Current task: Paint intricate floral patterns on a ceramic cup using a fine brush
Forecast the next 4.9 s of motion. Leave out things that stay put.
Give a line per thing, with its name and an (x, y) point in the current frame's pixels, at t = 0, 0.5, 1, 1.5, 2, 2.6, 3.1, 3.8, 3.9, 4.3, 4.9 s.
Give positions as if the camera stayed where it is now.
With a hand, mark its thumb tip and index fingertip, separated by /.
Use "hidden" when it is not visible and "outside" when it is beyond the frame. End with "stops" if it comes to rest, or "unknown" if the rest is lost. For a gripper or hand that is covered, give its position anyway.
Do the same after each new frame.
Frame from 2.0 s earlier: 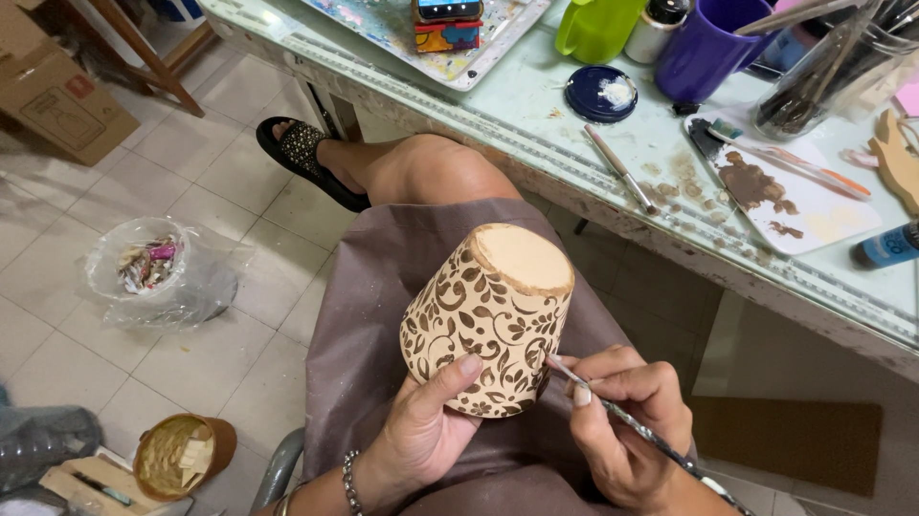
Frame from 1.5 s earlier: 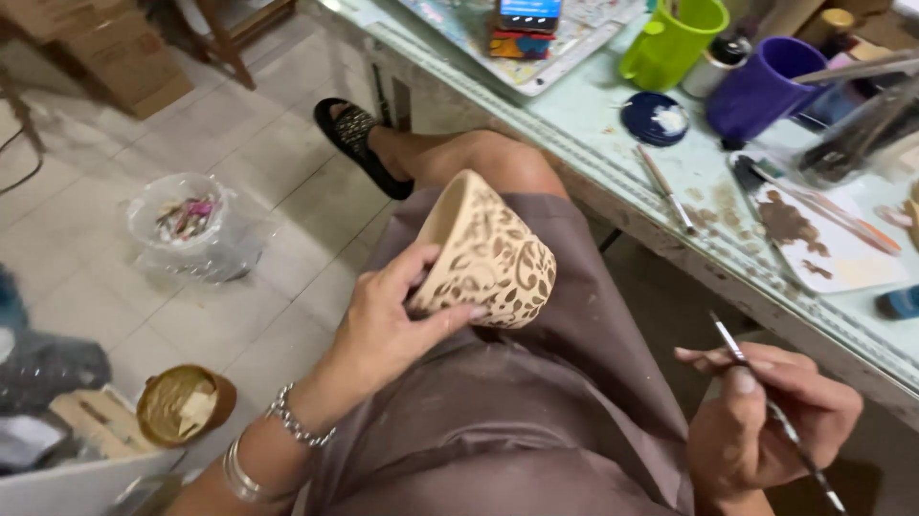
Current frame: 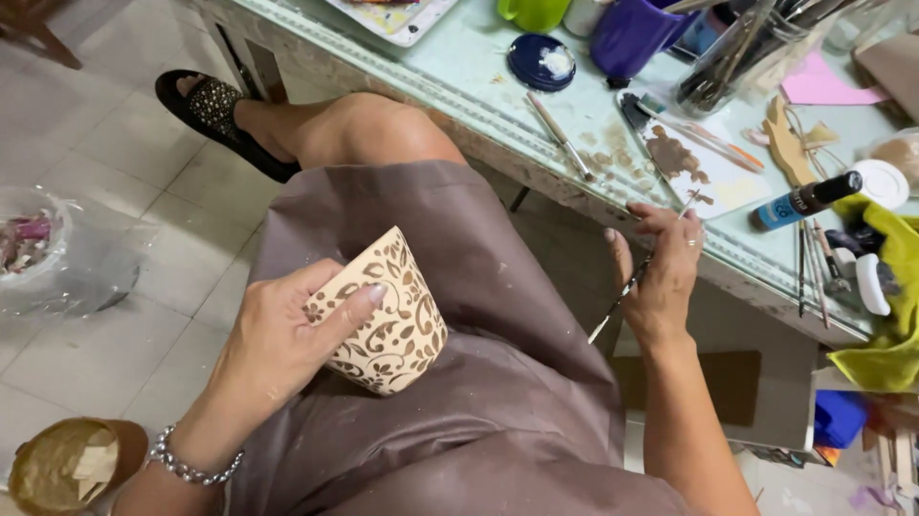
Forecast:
cream cup with brown floral pattern: (383, 315) (378, 311) (374, 308) (378, 302) (388, 296) (392, 297) (391, 299) (380, 297) stops
fine black-and-white paintbrush: (636, 278) (601, 249) (579, 170) (618, 310) (561, 378) (560, 380) (597, 343) (740, 128) (727, 127) (690, 146) (632, 175)
wooden-handled paintbrush: (559, 135) (559, 135) (545, 121) (579, 242) (537, 322) (538, 324) (596, 289) (752, 89) (735, 87) (698, 102) (639, 125)
left hand: (375, 297)/(343, 323) (370, 287)/(335, 316) (366, 279)/(320, 311) (368, 275)/(322, 309) (373, 275)/(354, 301) (378, 276)/(359, 301) (376, 280)/(353, 305) (359, 284)/(355, 309) (361, 286)/(355, 310) (368, 282)/(360, 308) (368, 279)/(347, 315)
right hand: (619, 230)/(640, 231) (575, 212)/(600, 214) (556, 147)/(572, 124) (561, 233)/(562, 239) (505, 324)/(507, 320) (501, 327)/(501, 327) (566, 283)/(557, 283) (727, 91)/(725, 99) (713, 89)/(712, 97) (732, 92)/(721, 100) (621, 131)/(625, 137)

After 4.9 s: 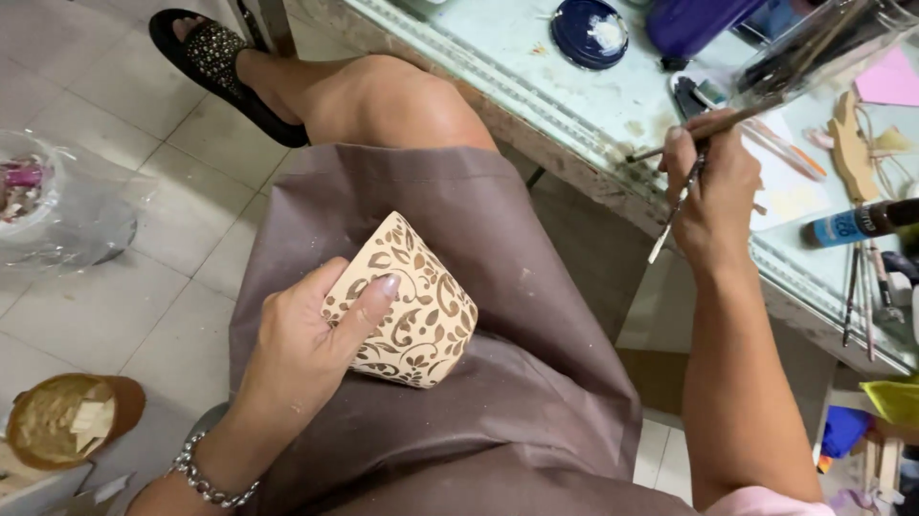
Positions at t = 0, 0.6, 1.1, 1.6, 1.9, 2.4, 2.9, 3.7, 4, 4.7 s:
fine black-and-white paintbrush: (688, 183) (612, 388) (594, 391) (590, 396) (578, 400) (584, 409) (578, 408) (582, 426) (577, 435) (573, 438)
wooden-handled paintbrush: (707, 129) (606, 348) (574, 353) (566, 354) (553, 365) (558, 368) (555, 375) (552, 392) (544, 401) (542, 409)
left hand: (388, 289)/(362, 325) (385, 284)/(374, 312) (387, 283)/(373, 310) (388, 281)/(362, 316) (390, 281)/(362, 317) (388, 283)/(368, 313) (391, 282)/(360, 317) (393, 281)/(362, 316) (392, 281)/(361, 317) (392, 279)/(354, 320)
right hand: (683, 133)/(686, 139) (556, 341)/(568, 339) (528, 348)/(539, 349) (524, 348)/(532, 346) (518, 358)/(525, 359) (511, 368)/(519, 367) (506, 368)/(516, 371) (497, 389)/(508, 390) (493, 390)/(507, 391) (491, 397)/(504, 398)

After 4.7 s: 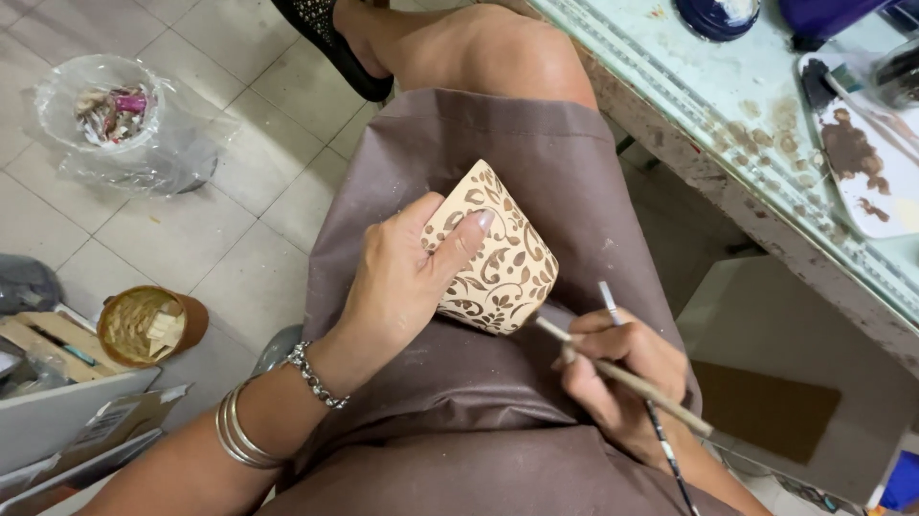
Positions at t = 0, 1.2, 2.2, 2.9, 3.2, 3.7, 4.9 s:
cream cup with brown floral pattern: (490, 252) (524, 245) (527, 234) (533, 236) (528, 235) (529, 235) (517, 219)
fine black-and-white paintbrush: (649, 406) (693, 407) (679, 385) (675, 381) (670, 390) (667, 394) (672, 341)
wooden-handled paintbrush: (619, 373) (691, 366) (694, 339) (697, 339) (692, 345) (687, 345) (709, 298)
left hand: (484, 222)/(438, 259) (517, 266)/(479, 268) (530, 286)/(509, 231) (539, 286)/(519, 224) (535, 281)/(511, 224) (535, 278)/(514, 219) (523, 268)/(512, 202)
right hand: (566, 353)/(578, 357) (621, 345)/(639, 338) (632, 310)/(644, 308) (631, 306)/(642, 306) (625, 314)/(634, 314) (621, 316)/(630, 318) (640, 272)/(648, 269)

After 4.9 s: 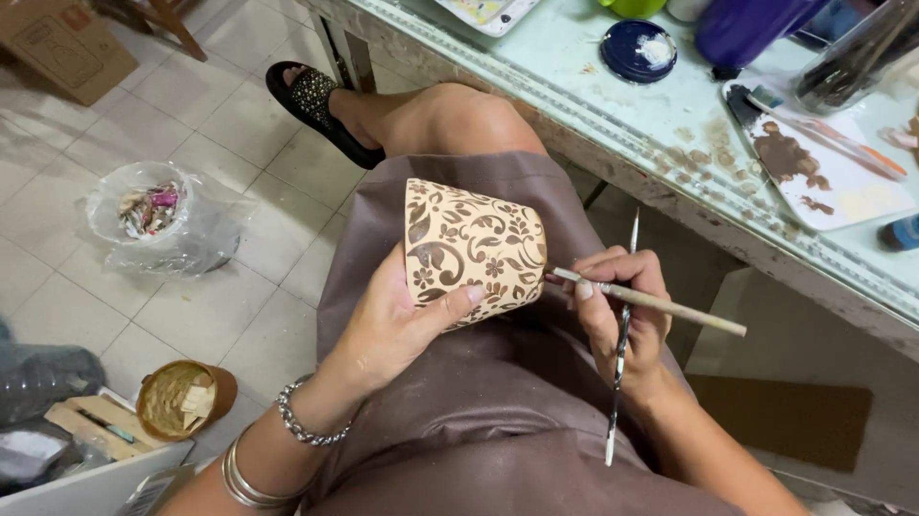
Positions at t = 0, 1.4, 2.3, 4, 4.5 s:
cream cup with brown floral pattern: (472, 252) (475, 311) (470, 321) (483, 317) (481, 319)
fine black-and-white paintbrush: (622, 341) (711, 362) (628, 150) hidden (849, 210)
wooden-handled paintbrush: (646, 300) (751, 322) (613, 89) (636, 103) (636, 103)
dark bottle with blue label: (902, 232) (902, 232) (902, 232) hidden (784, 149)
left hand: (480, 292)/(469, 239) (456, 338)/(461, 292) (429, 309)/(458, 299) (441, 318)/(446, 325) (426, 319)/(434, 330)
right hand: (585, 284)/(593, 281) (675, 295)/(682, 292) (627, 110)/(636, 96) unknown

